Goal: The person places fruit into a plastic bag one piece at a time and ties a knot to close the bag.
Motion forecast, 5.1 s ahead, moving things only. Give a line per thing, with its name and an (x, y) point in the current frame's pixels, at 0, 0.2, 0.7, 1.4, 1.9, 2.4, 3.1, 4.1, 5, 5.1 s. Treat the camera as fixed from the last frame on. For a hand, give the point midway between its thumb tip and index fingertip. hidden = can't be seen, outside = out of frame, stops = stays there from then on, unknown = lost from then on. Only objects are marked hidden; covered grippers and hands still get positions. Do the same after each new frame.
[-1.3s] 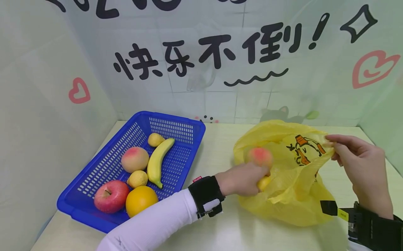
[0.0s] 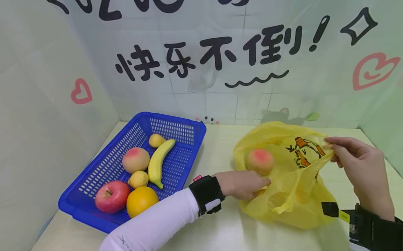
pale peach with pink tip: (136, 160) (136, 160) (136, 160) (136, 160) (136, 160) (141, 158) (140, 159) (137, 155) (201, 134) (209, 132)
left hand: (257, 190) (258, 188) (234, 150) (165, 130) (150, 135) (150, 142) (142, 161) (148, 147) (200, 128) (206, 126)

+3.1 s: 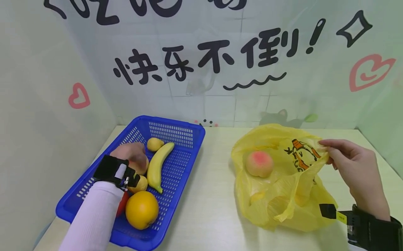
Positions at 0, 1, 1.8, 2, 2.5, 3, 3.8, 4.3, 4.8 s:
pale peach with pink tip: (138, 164) (139, 157) (199, 136) (206, 134) (231, 138) (251, 146) (268, 155) (270, 160) (276, 166)
left hand: (141, 164) (147, 151) (198, 131) (205, 129) (229, 135) (247, 144) (263, 154) (267, 160) (272, 162)

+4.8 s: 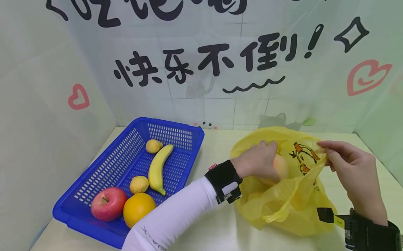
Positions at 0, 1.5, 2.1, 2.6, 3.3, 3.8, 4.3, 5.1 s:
pale peach with pink tip: (275, 169) (278, 188) (276, 188) (275, 188) (272, 186) stops
left hand: (271, 165) (272, 187) (271, 186) (270, 185) (265, 168) (219, 148) (171, 157) (150, 197)

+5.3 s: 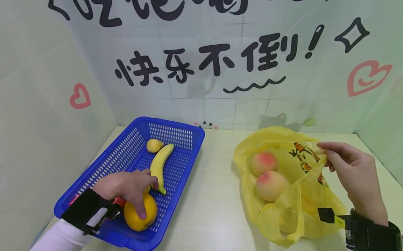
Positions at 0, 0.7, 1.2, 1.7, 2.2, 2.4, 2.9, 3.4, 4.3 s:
orange: (140, 212) (142, 213) (142, 214) (144, 200) (164, 179) (181, 174) (223, 166) (259, 160) (281, 164)
left hand: (151, 202) (151, 208) (151, 207) (152, 194) (167, 171) (183, 166) (222, 160) (257, 155) (278, 159)

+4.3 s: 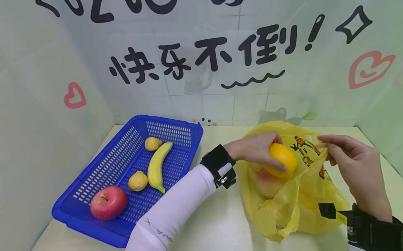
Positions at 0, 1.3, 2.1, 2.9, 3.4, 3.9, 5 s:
orange: (280, 161) (295, 162) (297, 165) (295, 171) (295, 171) (296, 164) (293, 162)
left hand: (277, 156) (292, 159) (295, 163) (295, 168) (295, 170) (290, 167) (225, 136)
right hand: (315, 140) (313, 141) (317, 140) (325, 139) (324, 139) stops

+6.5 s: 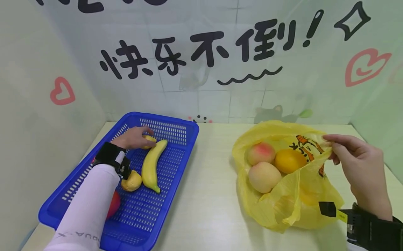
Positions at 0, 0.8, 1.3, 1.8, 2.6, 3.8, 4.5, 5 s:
small yellow lemon: (149, 142) (148, 141) (143, 139) (153, 132) (191, 122) (276, 156) (279, 156) (282, 159)
left hand: (154, 139) (154, 140) (148, 139) (157, 133) (193, 124) (271, 156) (274, 155) (278, 156)

